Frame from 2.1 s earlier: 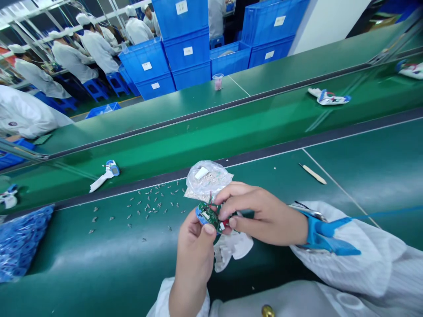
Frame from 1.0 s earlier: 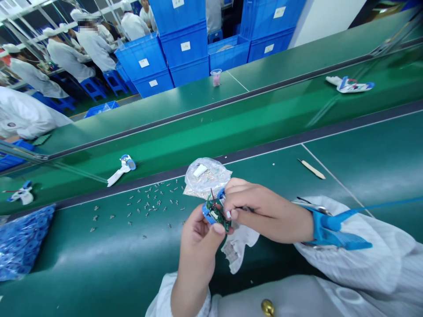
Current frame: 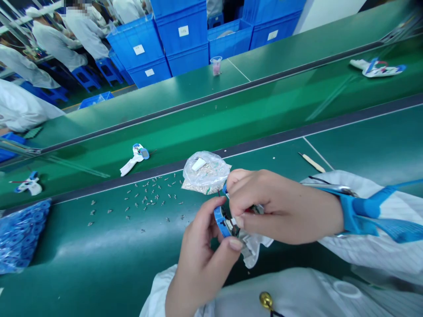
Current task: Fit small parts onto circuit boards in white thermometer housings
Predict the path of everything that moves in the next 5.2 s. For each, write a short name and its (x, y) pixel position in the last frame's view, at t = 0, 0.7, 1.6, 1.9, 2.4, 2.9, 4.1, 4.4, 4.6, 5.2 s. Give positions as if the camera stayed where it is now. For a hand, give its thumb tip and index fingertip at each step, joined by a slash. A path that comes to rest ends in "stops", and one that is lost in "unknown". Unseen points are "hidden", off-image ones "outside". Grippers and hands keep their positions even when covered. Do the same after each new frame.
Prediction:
white and blue thermometer housing with circuit board: (239, 229) (237, 236) (221, 221) (219, 221) (242, 157) (333, 71) stops
white and blue thermometer housing with circuit board: (136, 158) (136, 158) (136, 158) (136, 158) (136, 158) (185, 140) (260, 162) (244, 171) (233, 176) (245, 185)
left hand: (238, 231)/(227, 201) (232, 237)/(218, 202) (219, 217)/(206, 195) (214, 219)/(202, 197) (201, 196)/(187, 175) (184, 151)/(179, 147) (231, 201)/(221, 181) (208, 193)/(209, 178) (194, 186)/(200, 168) (210, 197)/(201, 180)
right hand: (237, 213)/(261, 230) (239, 221)/(266, 235) (232, 211)/(238, 237) (232, 212)/(240, 239) (245, 138)/(242, 141) (254, 124)/(253, 129) (216, 163)/(223, 164) (213, 167)/(219, 163) (213, 168)/(218, 166) (216, 184)/(220, 188)

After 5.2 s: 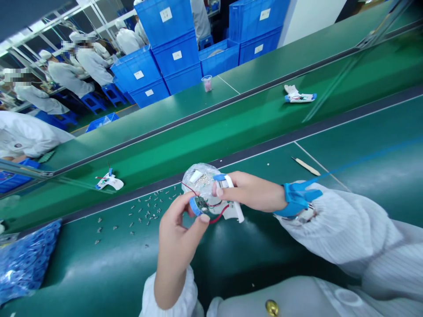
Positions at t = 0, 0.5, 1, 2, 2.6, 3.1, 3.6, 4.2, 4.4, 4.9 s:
white and blue thermometer housing with circuit board: (221, 199) (224, 216) (226, 230) (237, 236) (235, 237) (237, 239) (233, 239) (248, 139) (250, 113) (250, 113)
white and blue thermometer housing with circuit board: (110, 181) (110, 181) (110, 181) (110, 181) (110, 181) (110, 181) (110, 181) (110, 181) (110, 181) (154, 158)
left hand: (205, 209)/(198, 193) (205, 200)/(210, 196) (212, 208)/(216, 208) (220, 236)/(217, 208) (231, 239)/(217, 205) (236, 242)/(221, 208) (237, 240)/(216, 211) (228, 235)/(211, 202) (234, 238)/(226, 211) (198, 223)/(201, 214)
right hand: (210, 197)/(215, 200) (220, 188)/(211, 180) (223, 216)/(231, 234) (233, 218)/(259, 237) (234, 223)/(264, 229) (233, 230)/(266, 239) (240, 229)/(266, 241) (252, 120)/(252, 130) (225, 133)/(229, 134) (184, 161)/(186, 157)

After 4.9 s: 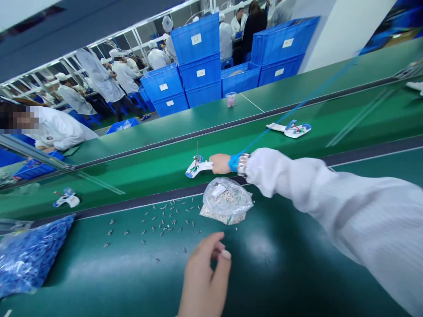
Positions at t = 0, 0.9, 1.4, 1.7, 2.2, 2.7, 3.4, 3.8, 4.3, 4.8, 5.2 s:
white and blue thermometer housing with circuit board: (199, 166) (284, 281) (262, 257) (260, 256) (267, 257) (265, 241) hidden (311, 264) (302, 264) (293, 264) (282, 261)
left hand: (223, 243)/(224, 233) (229, 243)/(229, 220) (249, 245)/(239, 230) (252, 243)/(241, 236) (266, 265)/(258, 239) (245, 234)/(245, 223) (251, 253)/(242, 221) (256, 262)/(252, 227) (266, 269)/(255, 228) (275, 273)/(254, 227) (262, 268)/(251, 230)
right hand: (205, 171)/(207, 168) (281, 311)/(261, 290) (254, 217)/(251, 224) (244, 234)/(257, 248) (238, 236)/(258, 250) (247, 214)/(244, 231) (264, 241)/(298, 264) (272, 251)/(325, 264) (279, 254)/(322, 271) (275, 259)/(315, 279) (267, 254)/(291, 281)

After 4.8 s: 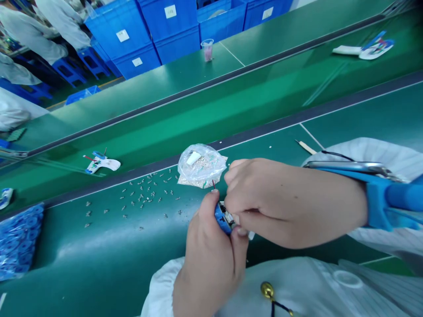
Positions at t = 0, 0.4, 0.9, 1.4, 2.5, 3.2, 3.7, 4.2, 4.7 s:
white and blue thermometer housing with circuit board: (230, 220) (227, 218) (252, 71) stops
white and blue thermometer housing with circuit board: (103, 163) (103, 163) (103, 163) (100, 132) (263, 214) (226, 216) (219, 216) (219, 212) (213, 210)
left hand: (235, 223)/(216, 189) (226, 220)/(217, 191) (141, 166)/(136, 164) (134, 143)/(128, 141) (228, 195)/(240, 194) (216, 208)/(201, 190) (221, 204)/(201, 194) (218, 212)/(199, 199) (216, 209)/(198, 194)
right hand: (234, 213)/(263, 223) (229, 209)/(247, 227) unknown

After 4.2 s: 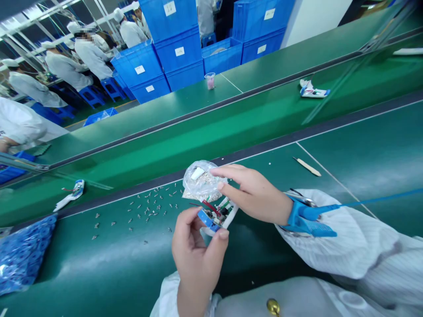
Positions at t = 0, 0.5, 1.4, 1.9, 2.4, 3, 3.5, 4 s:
white and blue thermometer housing with circuit board: (218, 216) (214, 216) (222, 220) (229, 234) (228, 235) (226, 228) (258, 109) (258, 109)
white and blue thermometer housing with circuit board: (71, 195) (71, 195) (71, 195) (71, 195) (71, 195) (71, 195) (71, 195) (110, 165)
left hand: (221, 224)/(203, 210) (219, 221)/(202, 206) (213, 224)/(205, 196) (220, 238)/(213, 202) (224, 245)/(215, 204) (235, 234)/(223, 200) (143, 184)/(138, 180) (136, 174)/(133, 171)
right hand: (217, 182)/(210, 181) (211, 195)/(224, 211) (222, 207)/(234, 226) (228, 220)/(266, 231) (229, 226)/(263, 233) (233, 214)/(252, 225) unknown

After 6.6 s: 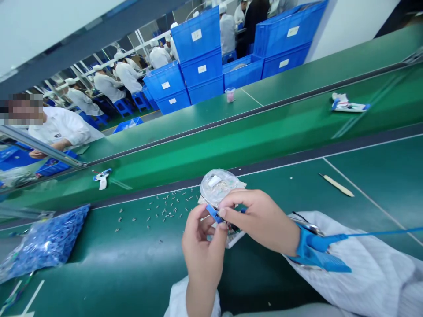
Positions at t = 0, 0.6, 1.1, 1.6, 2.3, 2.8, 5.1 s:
white and blue thermometer housing with circuit board: (226, 225) (232, 223) (232, 223) (231, 211) (244, 233) (250, 245) (292, 113)
white and blue thermometer housing with circuit board: (102, 178) (102, 178) (102, 178) (102, 178) (102, 178) (102, 178) (172, 145)
left hand: (222, 219)/(208, 206) (223, 226)/(206, 210) (222, 227)/(204, 212) (233, 217)/(220, 202) (232, 237)/(221, 208) (236, 244)/(228, 211) (176, 161)/(172, 159)
right hand: (221, 211)/(224, 223) (227, 192)/(221, 199) (224, 205)/(234, 223) (233, 197)/(225, 208) (241, 221)/(275, 244) (252, 232)/(288, 246) (255, 173)/(264, 185)

